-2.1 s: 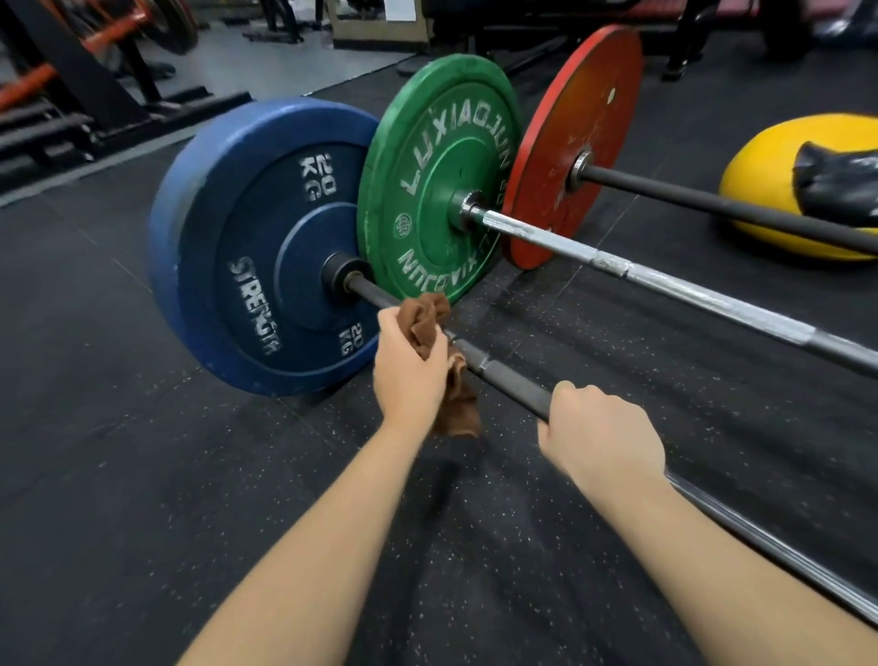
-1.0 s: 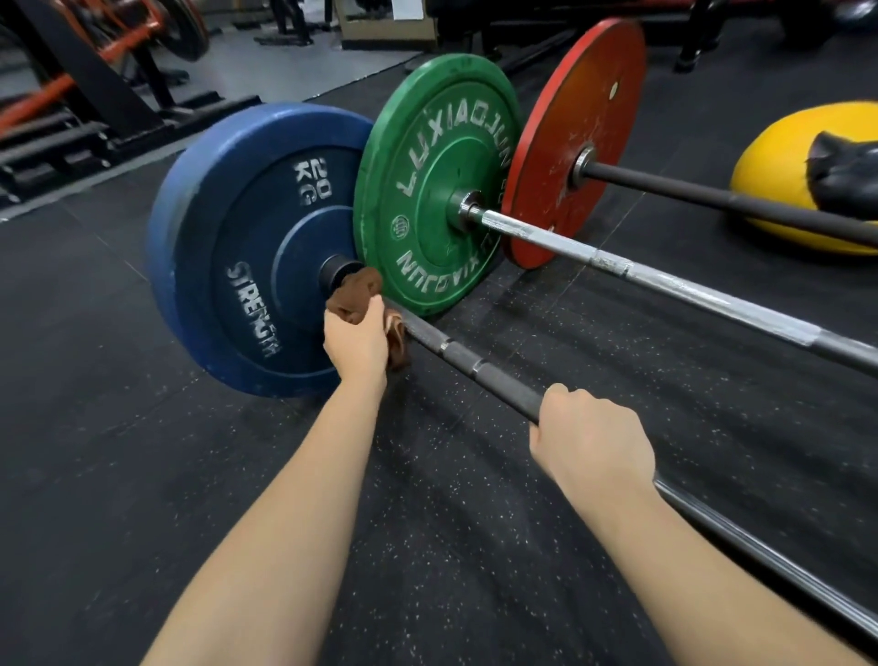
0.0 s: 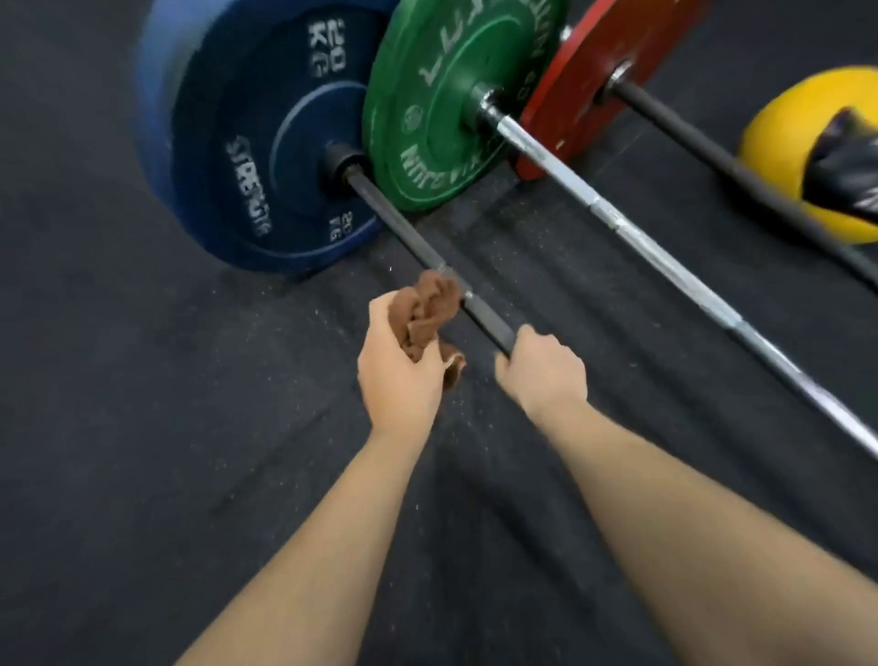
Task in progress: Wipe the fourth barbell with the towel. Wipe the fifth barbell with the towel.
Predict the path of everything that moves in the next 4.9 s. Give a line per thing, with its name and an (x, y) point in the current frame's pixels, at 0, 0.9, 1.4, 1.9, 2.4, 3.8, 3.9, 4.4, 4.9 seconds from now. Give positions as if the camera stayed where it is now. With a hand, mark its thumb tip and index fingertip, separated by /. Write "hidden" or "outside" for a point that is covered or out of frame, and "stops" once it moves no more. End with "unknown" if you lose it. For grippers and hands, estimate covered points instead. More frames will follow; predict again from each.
brown towel: (427, 319) hidden hidden hidden outside outside outside outside outside

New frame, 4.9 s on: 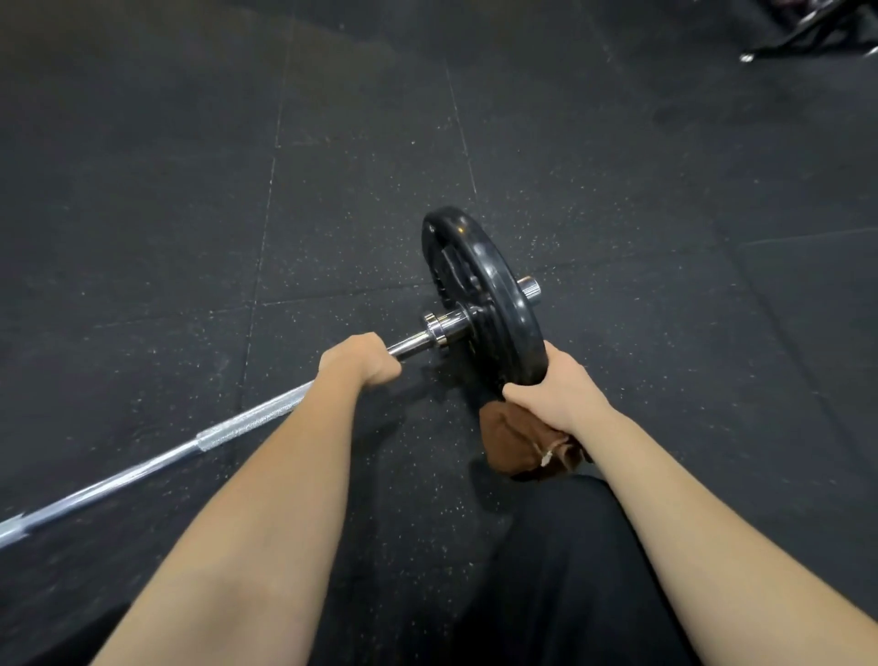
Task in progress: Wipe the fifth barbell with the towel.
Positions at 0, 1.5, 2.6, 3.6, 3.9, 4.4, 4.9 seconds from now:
brown towel: (524, 441) (382, 383) (359, 393) (367, 405) (337, 418) (334, 406) (348, 301)
chrome barbell with black plates: (115, 482) (90, 480) (72, 489) (66, 490) (58, 489) (36, 499) (37, 503)
left hand: (384, 364)/(376, 365) (278, 379)/(279, 408) (270, 383)/(275, 409) (268, 419)/(250, 415) (266, 416)/(247, 407) (263, 421)/(250, 412) (263, 422)/(249, 416)
right hand: (503, 389)/(518, 359) (372, 315)/(387, 328) (342, 342)/(356, 347) (355, 340)/(370, 346) (312, 356)/(325, 359) (316, 395)/(335, 352) (376, 252)/(372, 222)

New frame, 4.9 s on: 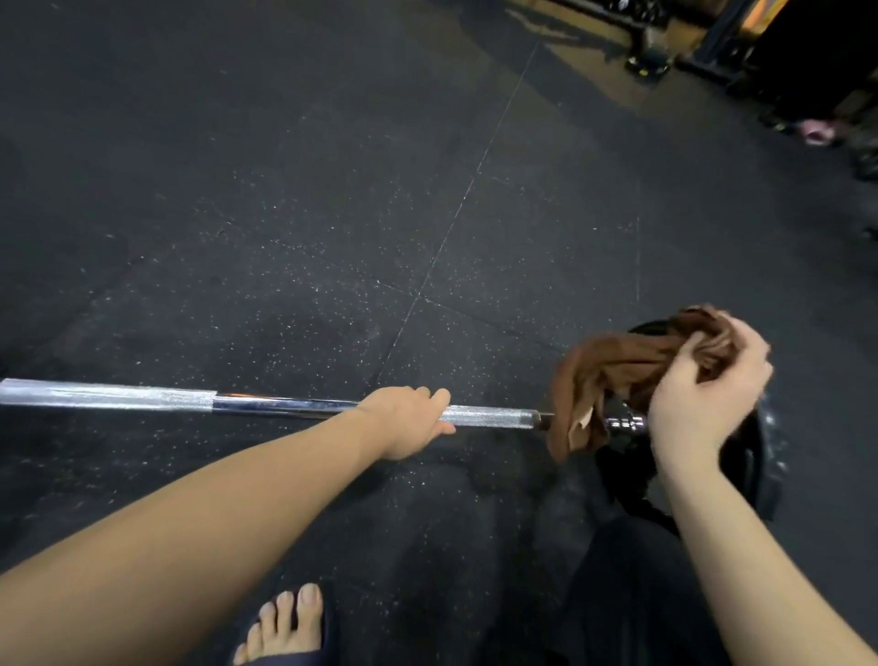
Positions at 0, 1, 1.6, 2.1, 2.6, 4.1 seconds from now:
brown towel: (624, 368) (515, 408) (489, 405) (470, 403) (463, 403) (448, 408)
left hand: (448, 423)/(426, 407) (446, 432)/(427, 409) (418, 429)/(382, 410) stops
right hand: (695, 346)/(708, 320) (492, 437)/(501, 404) (476, 434)/(481, 395) (459, 431)/(468, 394) (452, 432)/(465, 401) (450, 442)/(460, 406)

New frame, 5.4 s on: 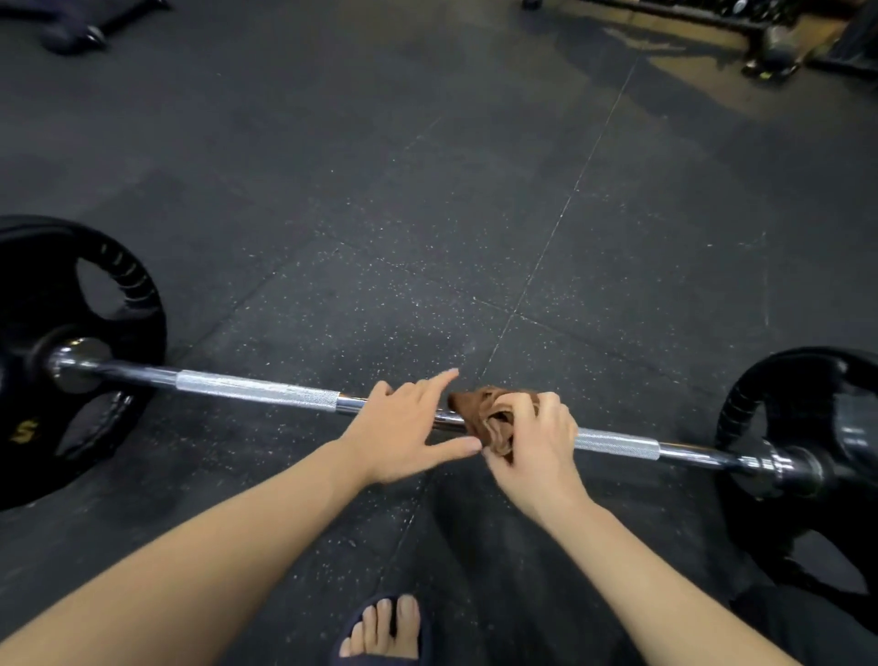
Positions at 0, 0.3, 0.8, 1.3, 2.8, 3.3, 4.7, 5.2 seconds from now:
brown towel: (490, 416) (467, 422) (488, 426) (521, 430) (463, 417) (477, 413) (335, 385) (354, 387)
left hand: (474, 441)/(455, 367) (476, 429)/(468, 378) (481, 453)/(484, 403) (510, 460)/(510, 412) (461, 399)/(454, 365) (473, 425)/(462, 393) (329, 384)/(307, 360) (343, 376)/(322, 355)
right hand: (485, 451)/(499, 413) (459, 481)/(486, 368) (515, 456)/(534, 435) (523, 430)/(523, 410) (516, 446)/(534, 432) (509, 432)/(527, 420) (511, 424)/(535, 414) (524, 445)/(537, 423)

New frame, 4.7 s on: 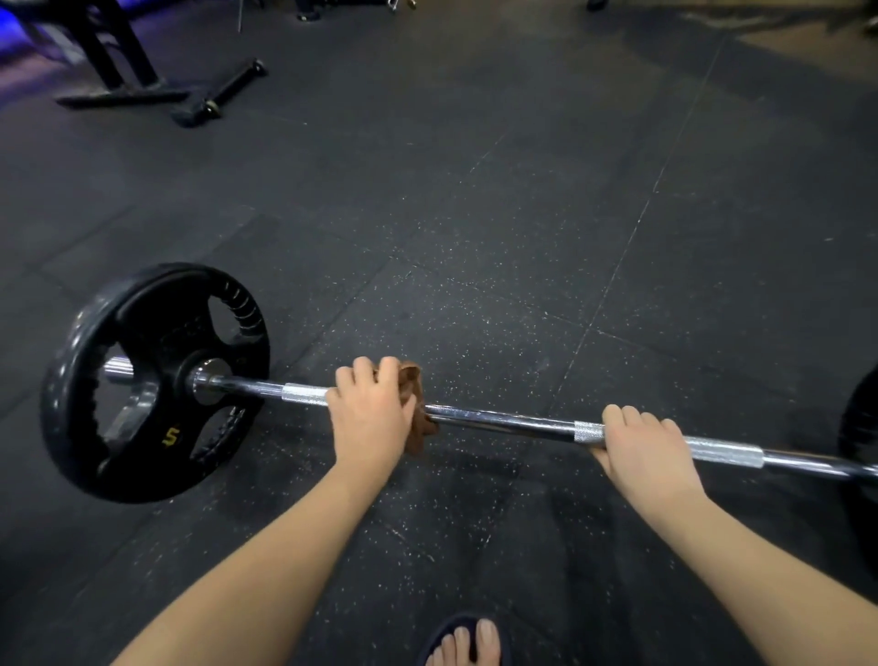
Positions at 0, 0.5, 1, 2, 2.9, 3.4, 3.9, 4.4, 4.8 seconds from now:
brown towel: (412, 405) (429, 407) (534, 422) (433, 406) (397, 393) (437, 408) (347, 393) (300, 390) (314, 375)
left hand: (406, 404)/(386, 382) (419, 397)/(399, 377) (533, 416)/(515, 390) (422, 395)/(403, 379) (387, 382)/(361, 376) (433, 403)/(415, 381) (381, 372)/(359, 357) (308, 378)/(281, 368) (324, 387)/(304, 374)
right hand: (590, 447)/(616, 437) (605, 469)/(618, 447) (604, 469)/(619, 447) (522, 428)/(538, 424) stops

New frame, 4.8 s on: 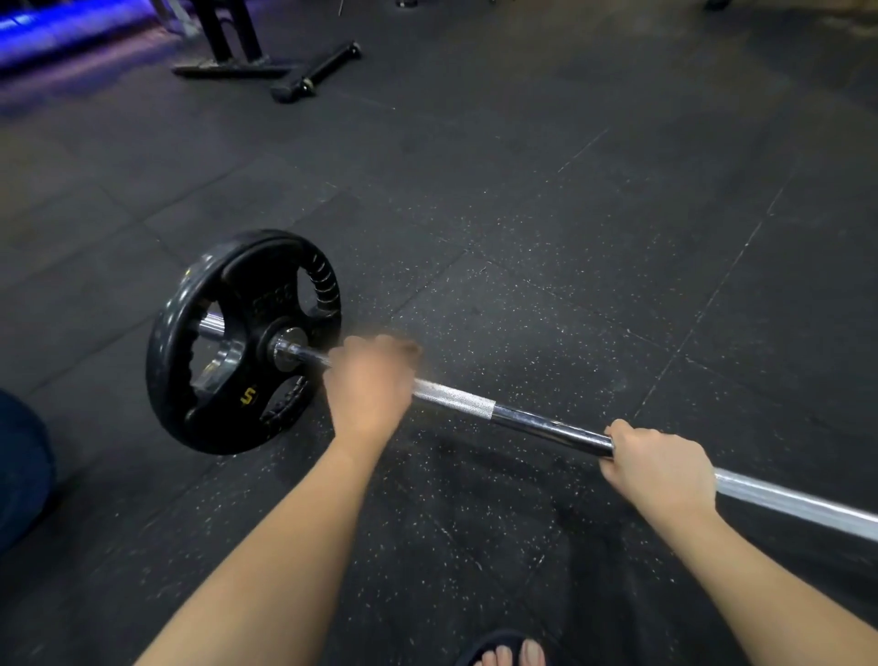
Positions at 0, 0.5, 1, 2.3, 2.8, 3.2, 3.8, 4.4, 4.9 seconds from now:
brown towel: (391, 360) (376, 376) (306, 362) (283, 376) (353, 418) (348, 380) (354, 391) (384, 411) (389, 411)
left hand: (399, 374)/(381, 357) (411, 383)/(400, 358) (337, 351)/(322, 327) (315, 346)/(307, 331) (344, 407)/(311, 405) (330, 384)/(333, 362) (331, 388)/(324, 367) (361, 403)/(364, 380) (366, 404)/(371, 389)
right hand: (605, 448)/(622, 446) (603, 448)/(623, 444) (605, 452)/(625, 449) (510, 423)/(524, 427) stops

